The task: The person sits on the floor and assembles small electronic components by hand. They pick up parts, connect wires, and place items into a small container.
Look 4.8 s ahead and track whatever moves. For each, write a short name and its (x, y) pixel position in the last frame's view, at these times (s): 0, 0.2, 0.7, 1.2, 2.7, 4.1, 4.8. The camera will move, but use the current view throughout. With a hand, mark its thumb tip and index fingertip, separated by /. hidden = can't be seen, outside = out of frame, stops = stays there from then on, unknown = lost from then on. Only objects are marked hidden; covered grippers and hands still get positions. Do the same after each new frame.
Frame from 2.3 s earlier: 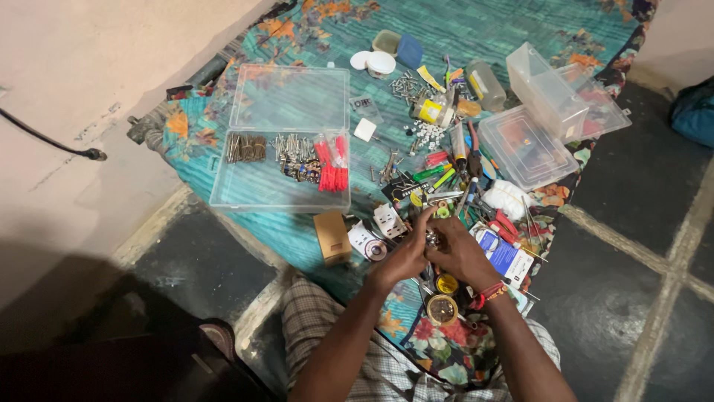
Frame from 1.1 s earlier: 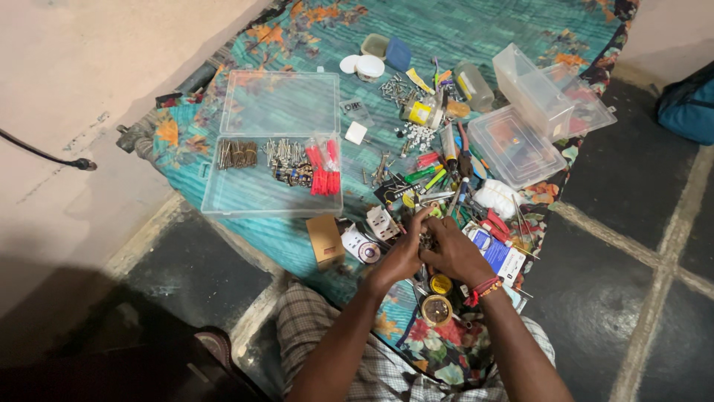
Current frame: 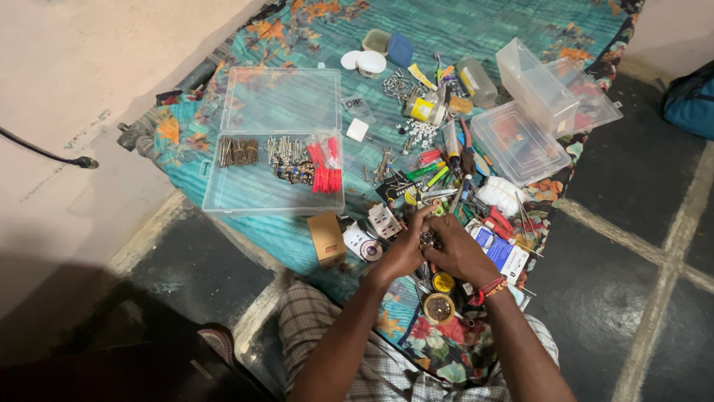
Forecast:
left hand: (429, 249)/(435, 205) (427, 250)/(430, 203) (431, 249)/(430, 202) (429, 248)/(426, 201) (424, 249)/(426, 200) (436, 253)/(435, 202) (446, 258)/(436, 201)
right hand: (426, 249)/(425, 228) (426, 250)/(422, 224) (427, 251)/(431, 230) (426, 248)/(430, 229) (420, 246)/(423, 226) (430, 237)/(428, 228) (432, 231)/(431, 226)

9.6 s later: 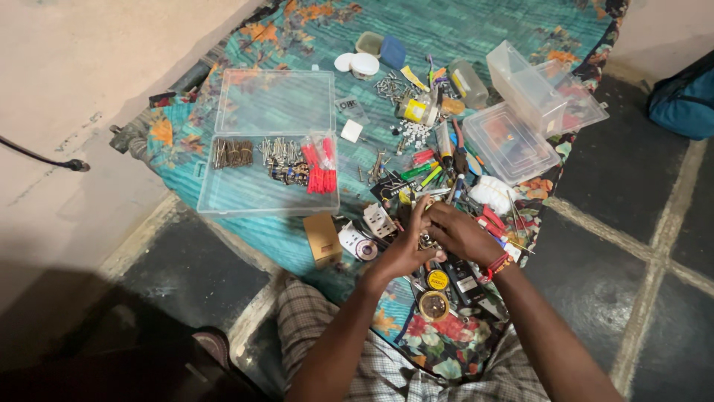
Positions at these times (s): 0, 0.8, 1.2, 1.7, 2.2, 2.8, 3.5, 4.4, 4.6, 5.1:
left hand: (444, 256)/(426, 195) (442, 248)/(431, 201) (438, 246)/(438, 214) (430, 246)/(428, 220) (436, 242)/(438, 221) (430, 244)/(429, 231) (433, 249)/(432, 225) (438, 253)/(436, 209) (432, 247)/(427, 210) (433, 242)/(428, 212)
right hand: (428, 232)/(426, 223) (443, 223)/(438, 220) (442, 240)/(435, 230) (426, 244)/(426, 234) (440, 238)/(436, 232) (438, 240)/(434, 234) (433, 245)/(421, 235) (446, 240)/(440, 231) (448, 243)/(441, 235) (442, 247)/(438, 239)

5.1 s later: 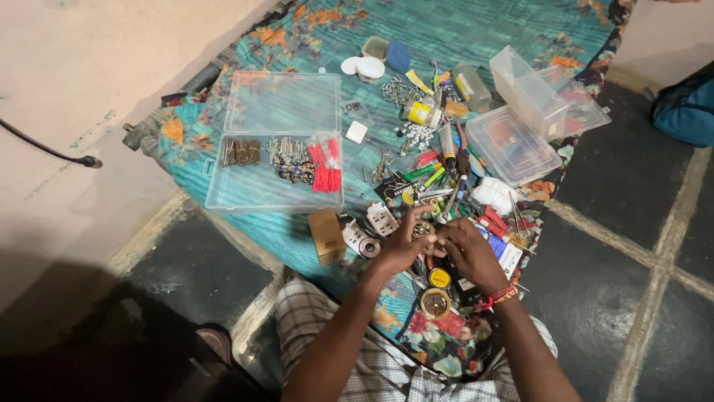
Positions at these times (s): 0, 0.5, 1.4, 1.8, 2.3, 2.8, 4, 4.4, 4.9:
handful of small metal parts: (423, 230) (428, 236) (433, 243) (431, 245) (432, 247) (433, 243) (421, 239) stops
left hand: (433, 238)/(429, 209) (436, 247)/(439, 213) (434, 260)/(438, 208) (429, 256)/(437, 205) (432, 262)/(431, 207) (430, 256)/(432, 208) (429, 223)/(426, 215) (422, 223)/(422, 218) (409, 215)/(420, 223)
right hand: (442, 243)/(438, 235) (445, 237)/(440, 228) (440, 245)/(436, 229) (436, 247)/(435, 233) (430, 261)/(426, 239) (433, 257)/(428, 234) (455, 248)/(460, 237) (418, 248)/(429, 237) (415, 249)/(423, 242)

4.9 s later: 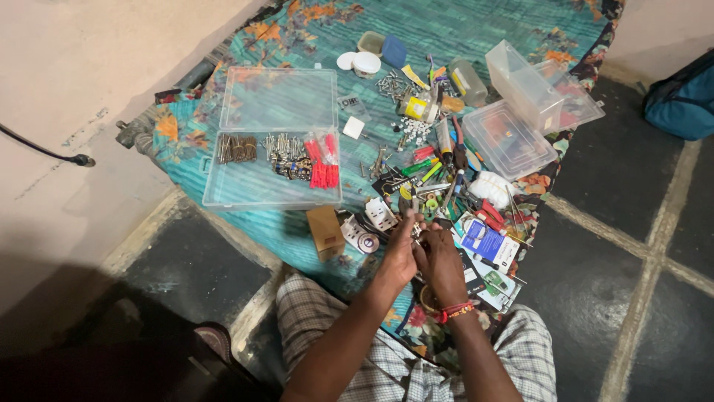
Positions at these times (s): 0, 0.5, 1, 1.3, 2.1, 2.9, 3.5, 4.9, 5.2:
handful of small metal parts: (416, 232) (411, 229) (413, 231) (414, 232) hidden (461, 256) (450, 246) (381, 229) (382, 225)
left hand: (408, 212)/(420, 219) (395, 210)/(416, 217) (396, 213)/(417, 216) (398, 217)/(418, 219) (409, 240)/(421, 238) (441, 235)/(469, 233) (447, 232)/(444, 223) (377, 212)/(380, 210) (378, 209)/(383, 207)
right hand: (414, 245)/(423, 238) (430, 240)/(426, 242) (432, 231)/(428, 239) (419, 240)/(424, 236) (421, 255)/(428, 247) (482, 259)/(480, 251) (475, 242)/(471, 248) (394, 251)/(387, 241) (395, 258)/(390, 248)

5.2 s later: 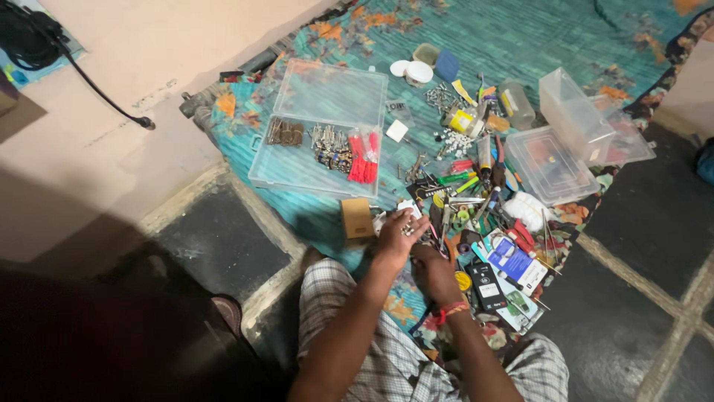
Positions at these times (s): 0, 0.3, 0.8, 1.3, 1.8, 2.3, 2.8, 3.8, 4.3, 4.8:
handful of small metal parts: (408, 229) (421, 233) (423, 239) (427, 246) (426, 242) (424, 243) (427, 242) (425, 242) (425, 244) (431, 240)
left hand: (407, 212)/(412, 211) (410, 211)/(427, 217) (414, 215)/(433, 219) (435, 230)/(442, 228) (426, 229)/(431, 223) (422, 228)/(429, 224) (425, 224)/(432, 225) (415, 221)/(435, 232) (417, 218)/(432, 230) (442, 242)/(444, 235)
right hand: (417, 262)/(413, 251) (444, 237)/(443, 229) (428, 239)/(427, 229) (443, 225)/(441, 226) (466, 231)/(463, 232) (426, 248)/(435, 244) (438, 246)/(439, 232) (424, 252)/(433, 251) (429, 250)/(427, 236) (461, 246)/(462, 233)

